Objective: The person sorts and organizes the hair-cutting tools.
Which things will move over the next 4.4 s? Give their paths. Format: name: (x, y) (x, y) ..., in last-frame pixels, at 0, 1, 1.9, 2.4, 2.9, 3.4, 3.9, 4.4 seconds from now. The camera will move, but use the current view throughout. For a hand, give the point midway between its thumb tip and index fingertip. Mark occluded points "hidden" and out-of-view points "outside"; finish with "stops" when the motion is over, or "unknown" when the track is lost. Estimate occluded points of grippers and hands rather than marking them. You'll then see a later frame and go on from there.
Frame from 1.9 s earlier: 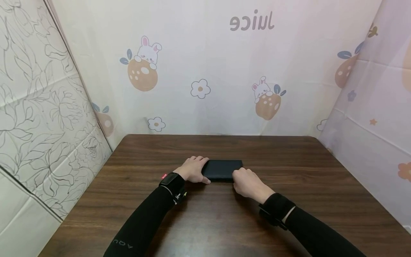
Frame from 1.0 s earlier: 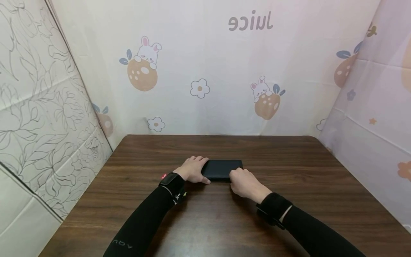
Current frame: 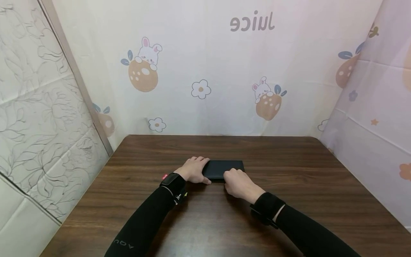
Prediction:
right hand: (233, 185) (229, 185) (225, 185) (222, 184) (225, 188) (227, 191) stops

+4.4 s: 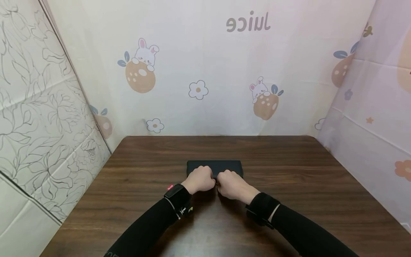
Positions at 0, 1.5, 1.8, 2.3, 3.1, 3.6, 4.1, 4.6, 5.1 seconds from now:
right hand: (227, 189) (227, 178) (227, 174) stops

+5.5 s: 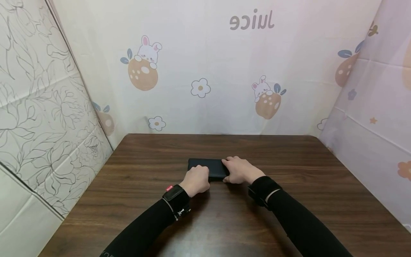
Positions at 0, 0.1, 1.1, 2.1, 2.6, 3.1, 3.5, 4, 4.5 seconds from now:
left hand: (212, 183) (211, 183) (209, 183) (199, 181) (195, 180) (193, 181) (192, 180) stops

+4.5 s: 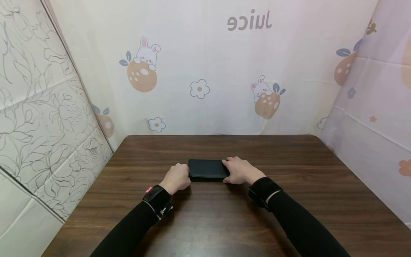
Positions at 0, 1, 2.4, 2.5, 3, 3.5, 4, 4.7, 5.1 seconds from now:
left hand: (190, 178) (188, 176) (187, 174) (187, 174) (187, 175) (187, 174) (187, 173) (186, 170) (188, 169)

